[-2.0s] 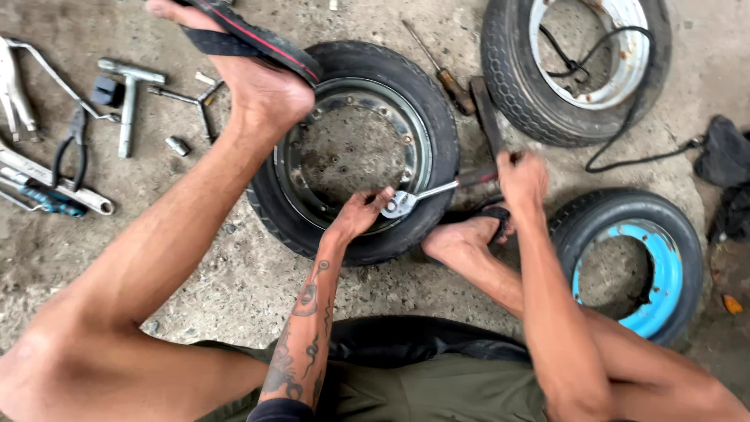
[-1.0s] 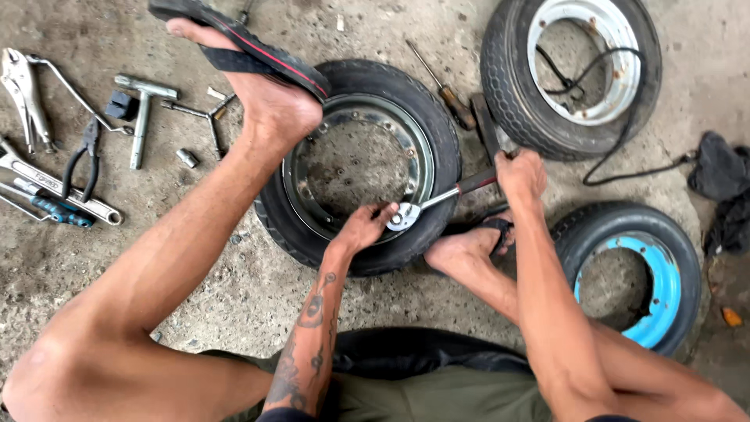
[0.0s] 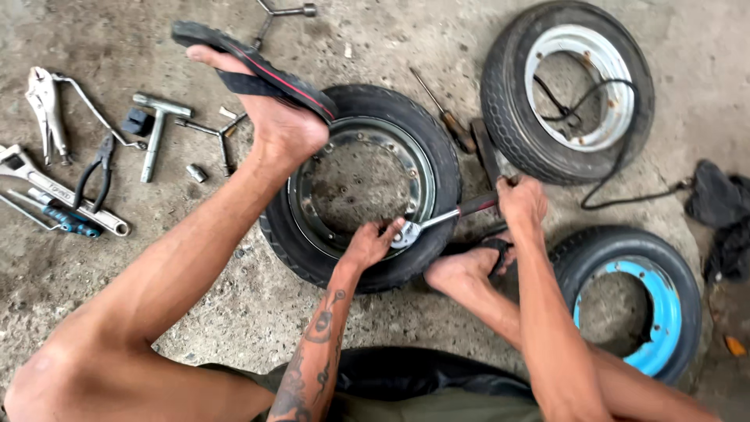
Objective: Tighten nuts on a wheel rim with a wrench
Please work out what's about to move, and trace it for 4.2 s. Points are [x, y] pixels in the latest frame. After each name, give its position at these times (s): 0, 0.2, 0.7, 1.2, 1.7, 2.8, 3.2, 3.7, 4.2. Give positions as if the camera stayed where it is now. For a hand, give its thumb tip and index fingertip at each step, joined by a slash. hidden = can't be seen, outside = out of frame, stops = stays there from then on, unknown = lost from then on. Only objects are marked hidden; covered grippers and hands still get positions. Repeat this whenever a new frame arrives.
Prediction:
ratchet wrench with black and red handle: [452, 213] [438, 196] [445, 258] [427, 188] [445, 254] [369, 273] [348, 244] [415, 192] [444, 238]
left hand: [403, 220]/[399, 233] [404, 217]/[401, 231] [404, 228]/[399, 230] [393, 224]/[397, 229] [401, 216]/[400, 225] [343, 233]/[340, 239] [235, 197]/[254, 182] [372, 218]/[380, 207] [389, 234]/[388, 227]
right hand: [503, 177]/[510, 186] [471, 146]/[482, 152] [499, 260]/[501, 273] [452, 136]/[464, 151] [499, 261]/[505, 269] [357, 325]/[364, 318] [287, 267]/[289, 242] [424, 143]/[431, 139] [482, 238]/[506, 230]

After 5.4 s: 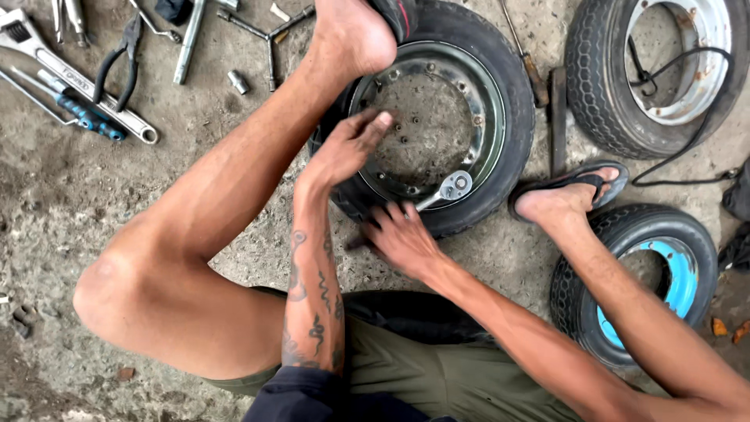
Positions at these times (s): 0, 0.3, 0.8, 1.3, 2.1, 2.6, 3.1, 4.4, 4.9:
ratchet wrench with black and red handle: [417, 207] [419, 143] [503, 159] [493, 223] [510, 189] [493, 227] [497, 212] [483, 219] [481, 226]
left hand: [395, 116]/[389, 117] [372, 108]/[391, 108] [464, 179]/[453, 175] [471, 166]/[454, 173] [452, 177]/[447, 179] [473, 179]/[458, 189] [475, 180]/[456, 183] [444, 228]/[416, 204] [440, 208]/[419, 199]
right hand: [372, 245]/[369, 228] [383, 128]/[395, 102] [538, 127]/[555, 124] [505, 258]/[532, 258] [545, 201]/[560, 180] [509, 261]/[518, 260] [518, 233]/[531, 220] [503, 240]/[517, 230] [496, 253]/[509, 238]

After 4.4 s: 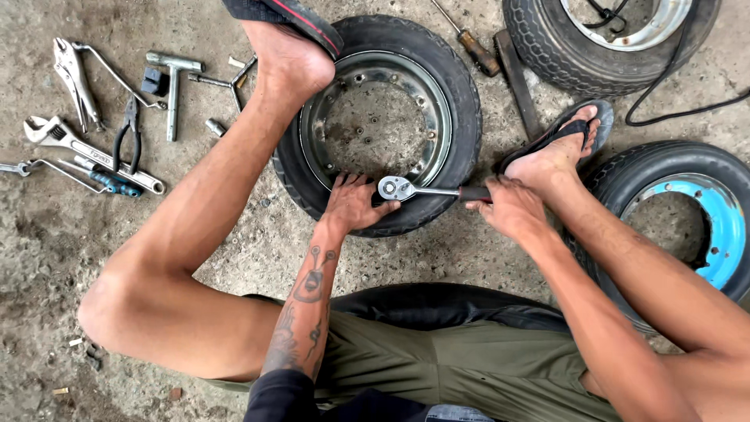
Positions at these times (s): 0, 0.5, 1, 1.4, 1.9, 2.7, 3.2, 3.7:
ratchet wrench with black and red handle: [445, 191] [448, 199] [439, 187] [442, 184] [437, 160] [443, 172] [446, 192] [440, 205]
left hand: [402, 207]/[379, 191] [394, 189]/[383, 186] [378, 165]/[388, 155] [384, 175]/[387, 171] [391, 171]/[385, 172] [388, 177]/[388, 173] [400, 162]/[395, 176] [387, 164]/[390, 181]
right hand: [472, 208]/[489, 195] [471, 222]/[486, 206] [457, 205]/[475, 208] [467, 194]/[480, 181] [463, 162]/[470, 139] [469, 177]/[477, 152] [459, 206]/[485, 191] [450, 224]/[480, 219]

